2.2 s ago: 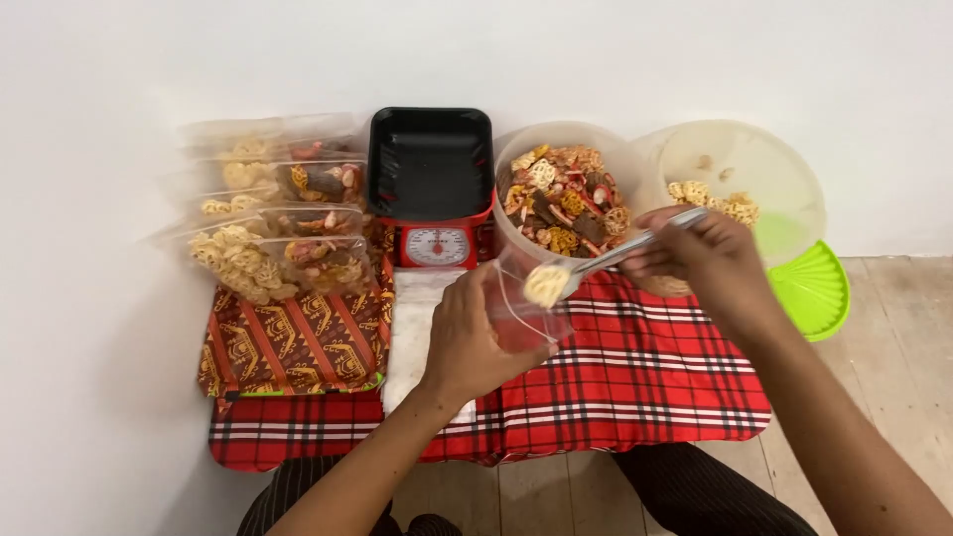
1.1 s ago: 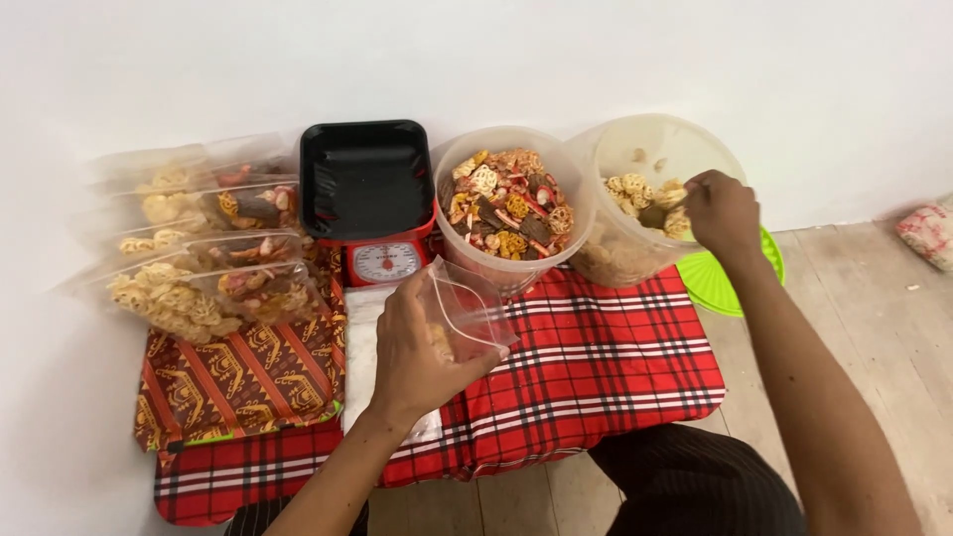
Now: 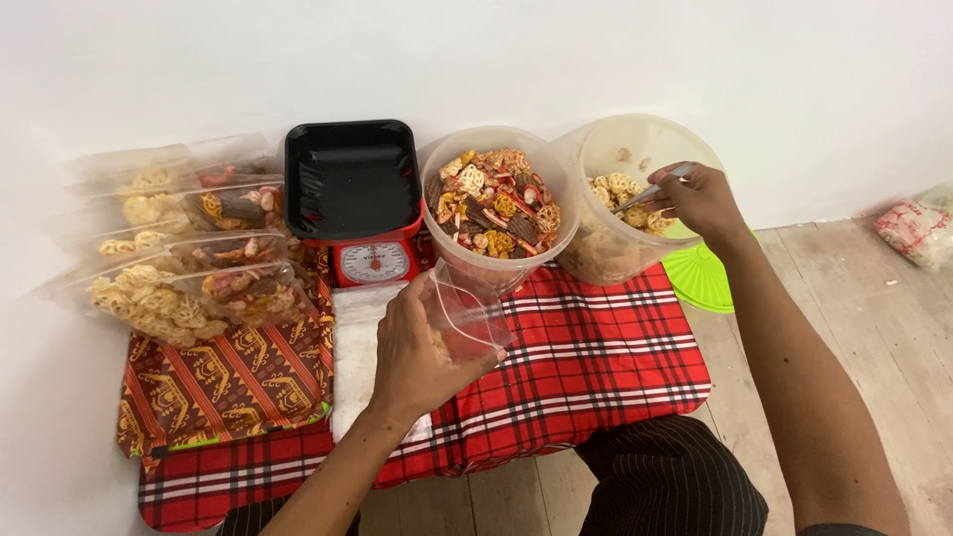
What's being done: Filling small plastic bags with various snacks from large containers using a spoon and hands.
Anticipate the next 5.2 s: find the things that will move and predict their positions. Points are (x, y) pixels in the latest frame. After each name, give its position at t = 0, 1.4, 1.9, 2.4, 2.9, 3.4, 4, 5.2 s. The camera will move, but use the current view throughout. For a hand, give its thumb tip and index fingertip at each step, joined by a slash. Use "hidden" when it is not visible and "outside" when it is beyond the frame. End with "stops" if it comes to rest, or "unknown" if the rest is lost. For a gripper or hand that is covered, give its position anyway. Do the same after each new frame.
metal spoon: (643, 194) (648, 189) (639, 203) (651, 199) (643, 198) (644, 205) (642, 195) (662, 177)
right hand: (659, 175)/(650, 181) (668, 168)/(661, 171) (650, 188)/(646, 191) (671, 176)/(661, 183) (661, 176)/(655, 178) (651, 189)/(642, 193) (658, 174)/(650, 181) (702, 167)/(686, 169)

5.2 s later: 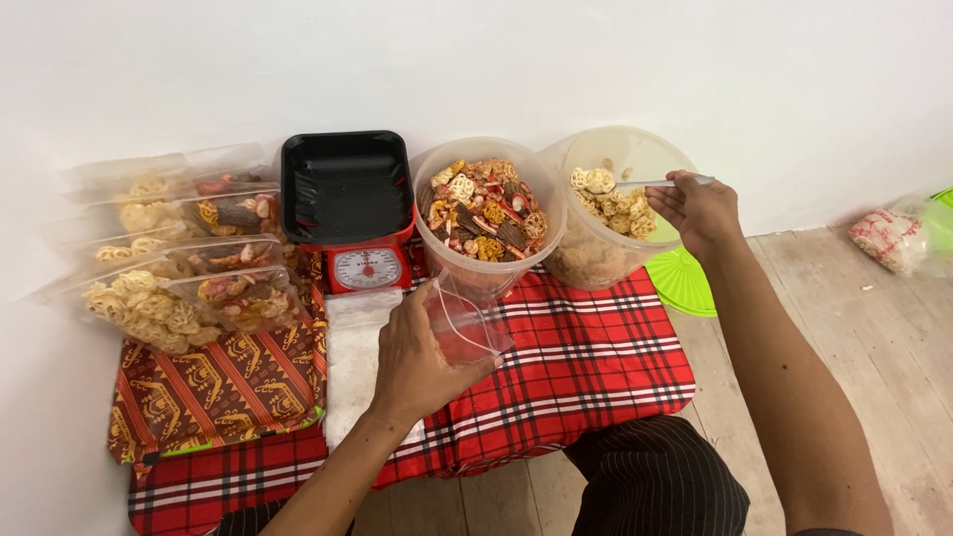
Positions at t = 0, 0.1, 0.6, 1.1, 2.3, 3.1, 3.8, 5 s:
metal spoon: (643, 185) (644, 185) (653, 184) (521, 264) (470, 323) (663, 198) hidden hidden
clear zip bag of pale crackers: (465, 323) (465, 322) (460, 321) (461, 322) (459, 336) (440, 320) (419, 340) (439, 340)
left hand: (500, 368)/(435, 281) (501, 369)/(436, 281) (497, 366)/(428, 278) (494, 364)/(428, 282) (498, 376)/(444, 289) (481, 349)/(410, 270) (458, 321)/(370, 287) (432, 336)/(425, 308)
right hand: (681, 175)/(666, 176) (680, 175)/(664, 177) (693, 171)/(676, 175) (543, 247)/(531, 250) (475, 309)/(462, 270) (693, 197)/(678, 195) (444, 391)/(437, 314) (471, 342)/(467, 333)

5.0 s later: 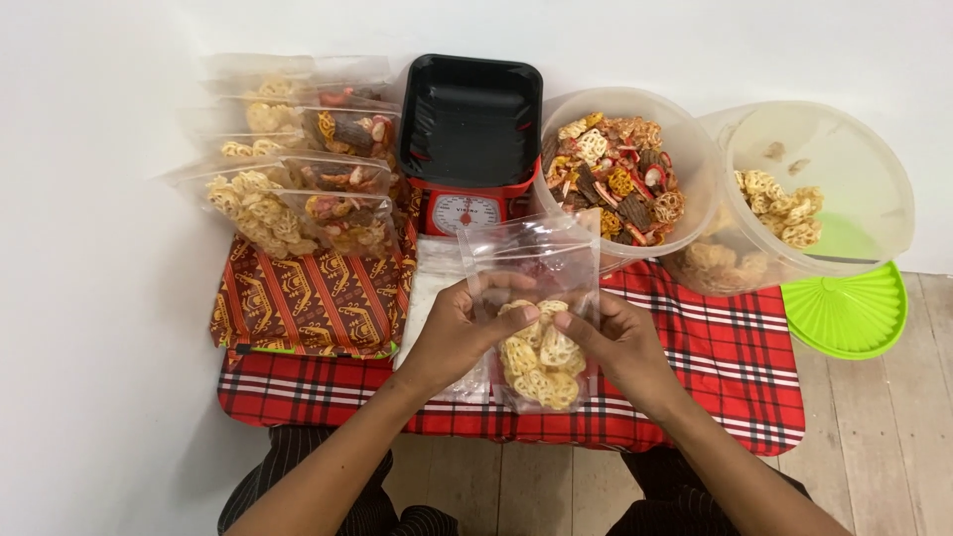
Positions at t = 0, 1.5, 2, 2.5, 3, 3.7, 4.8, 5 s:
clear zip bag of pale crackers: (536, 316) (506, 302) (526, 307) (529, 309) (536, 324) (528, 324) (570, 277) (576, 280)
left hand: (534, 313)/(531, 279) (517, 301)/(518, 288) (550, 317)/(546, 300) (533, 293)/(534, 283) (535, 301)/(537, 298) (532, 290)/(535, 305) (552, 383)/(556, 312) (558, 384)/(562, 319)
right hand: (567, 325)/(564, 313) (539, 355)/(535, 300) (534, 338)/(538, 305) (542, 336)/(547, 308) (560, 310)/(554, 300) (550, 332)/(545, 330) (585, 302)/(585, 286) (595, 294)/(589, 288)

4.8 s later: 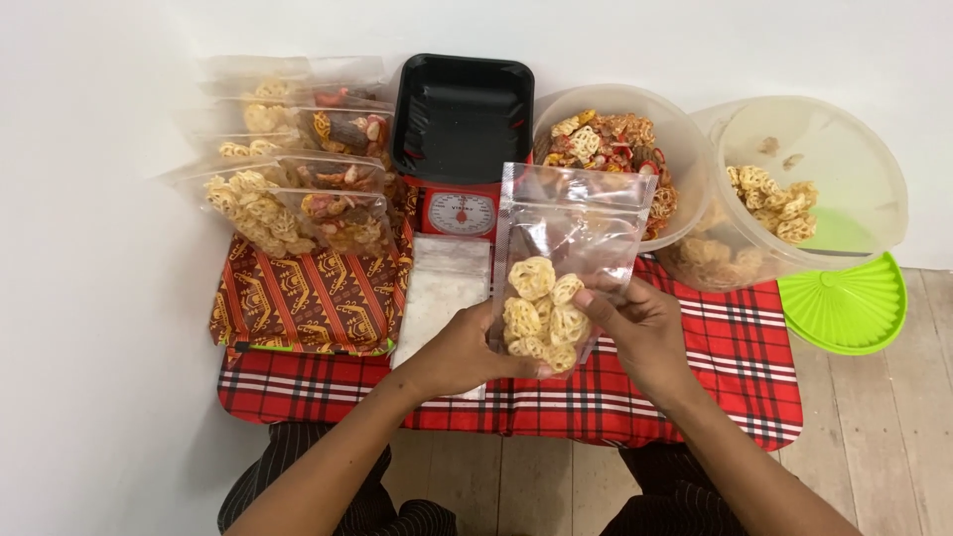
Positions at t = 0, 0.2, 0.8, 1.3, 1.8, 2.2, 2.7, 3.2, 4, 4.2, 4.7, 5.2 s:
clear zip bag of pale crackers: (563, 272) (568, 275) (535, 296) (517, 291) (522, 292) (524, 299) (527, 300) (533, 302) (531, 301) (531, 302) (534, 301) (541, 298)
left hand: (545, 377)/(549, 308) (550, 378)/(555, 314) (514, 289)/(515, 279) (556, 329)/(468, 228) (562, 333)/(494, 216) (562, 336)/(504, 222) (565, 342)/(507, 225) (573, 355)/(506, 231) (572, 352)/(507, 230) (573, 352)/(506, 232) (577, 351)/(508, 232) (586, 344)/(516, 241)
right hand: (578, 298)/(578, 281) (588, 290)/(581, 284) (560, 311)/(551, 291) (539, 317)/(536, 316) (652, 281)/(651, 274) (797, 253)/(792, 228) (856, 180)/(846, 195) (830, 209)/(814, 215) (871, 196)/(846, 200) (902, 201)/(875, 200) (903, 213)/(879, 207) (908, 212)/(879, 202)

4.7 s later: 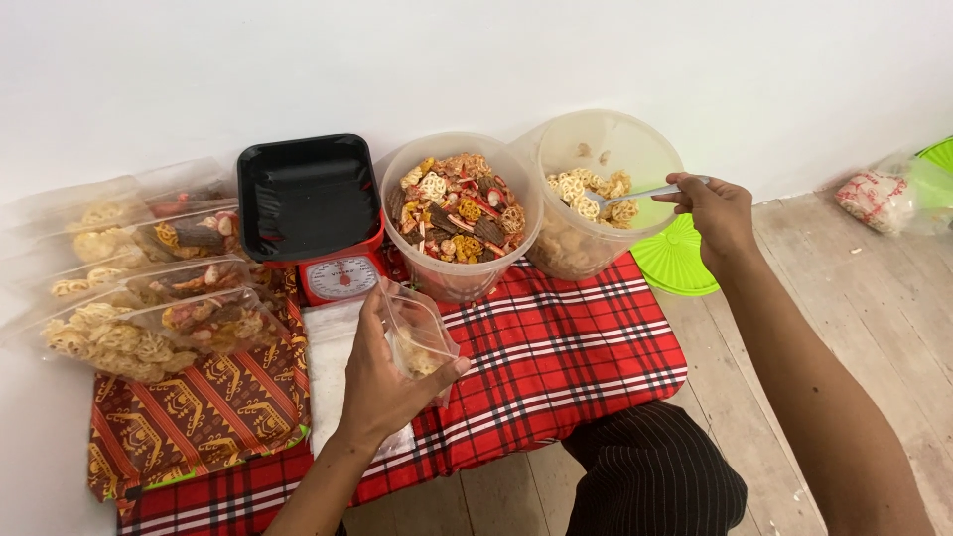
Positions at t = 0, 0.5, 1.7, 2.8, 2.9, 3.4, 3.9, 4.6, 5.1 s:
metal spoon: (643, 194) (628, 199) (496, 310) (595, 189) (603, 187) (627, 184) (646, 189) (619, 240) (547, 309)
clear zip bag of pale crackers: (418, 338) (425, 332) (443, 336) (516, 333) stops
left hand: (467, 370)/(379, 283) (473, 361)/(390, 288) (491, 370)/(413, 289) (549, 366)/(487, 283) (554, 366)/(490, 284) (557, 364)/(493, 282) (556, 358)/(490, 279) (561, 355)/(498, 273) (565, 363)/(507, 284)
right hand: (680, 178)/(666, 177) (672, 180)/(654, 177) (505, 326)/(481, 331) (617, 169)/(608, 172) (616, 171)/(607, 174) (656, 164)/(642, 167) (688, 171)/(672, 176) (663, 200)/(644, 210) (550, 301)/(541, 287)

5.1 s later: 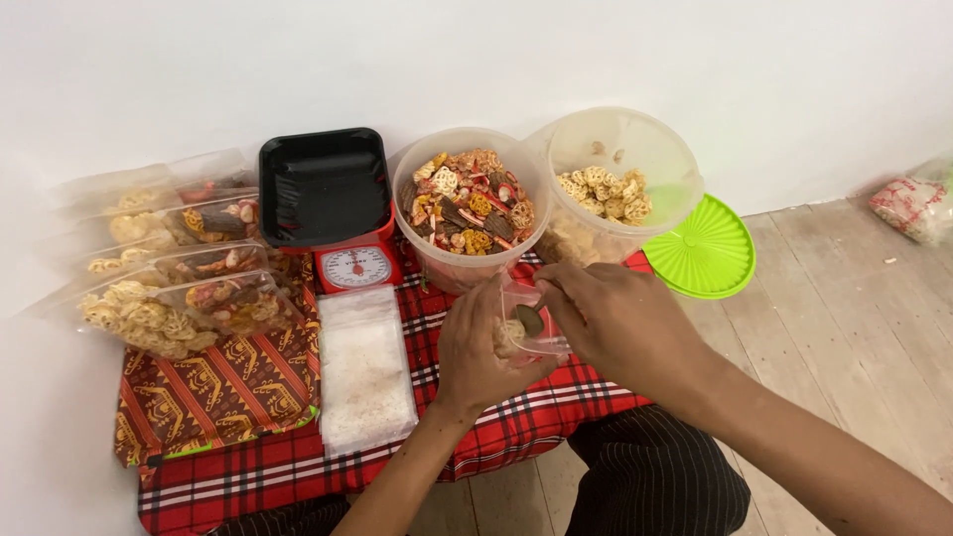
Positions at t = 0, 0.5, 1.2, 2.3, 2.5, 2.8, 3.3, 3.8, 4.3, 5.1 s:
metal spoon: (546, 302) (533, 270) (631, 211) hidden hidden hidden hidden hidden hidden (596, 201)
clear zip bag of pale crackers: (524, 325) (518, 315) (392, 314) (444, 322) (440, 326) (435, 354) (440, 350) (417, 318) (416, 308) (417, 301)
left hand: (566, 358)/(510, 277) (556, 343)/(488, 259) (440, 318)/(349, 238) (442, 328)/(430, 300) (441, 328)/(433, 292) (432, 341)/(431, 325) (422, 318)/(431, 317) (401, 287)/(402, 278) (396, 283)/(401, 274) (400, 271)/(403, 258)
right hand: (549, 294)/(542, 280) (549, 266)/(543, 249) (634, 209)/(633, 203) (469, 337)/(462, 298) (461, 342)/(456, 314) (435, 358)/(429, 347) (453, 344)/(447, 348) (469, 409)/(447, 374) (591, 255)/(586, 253) (444, 379)/(438, 297)

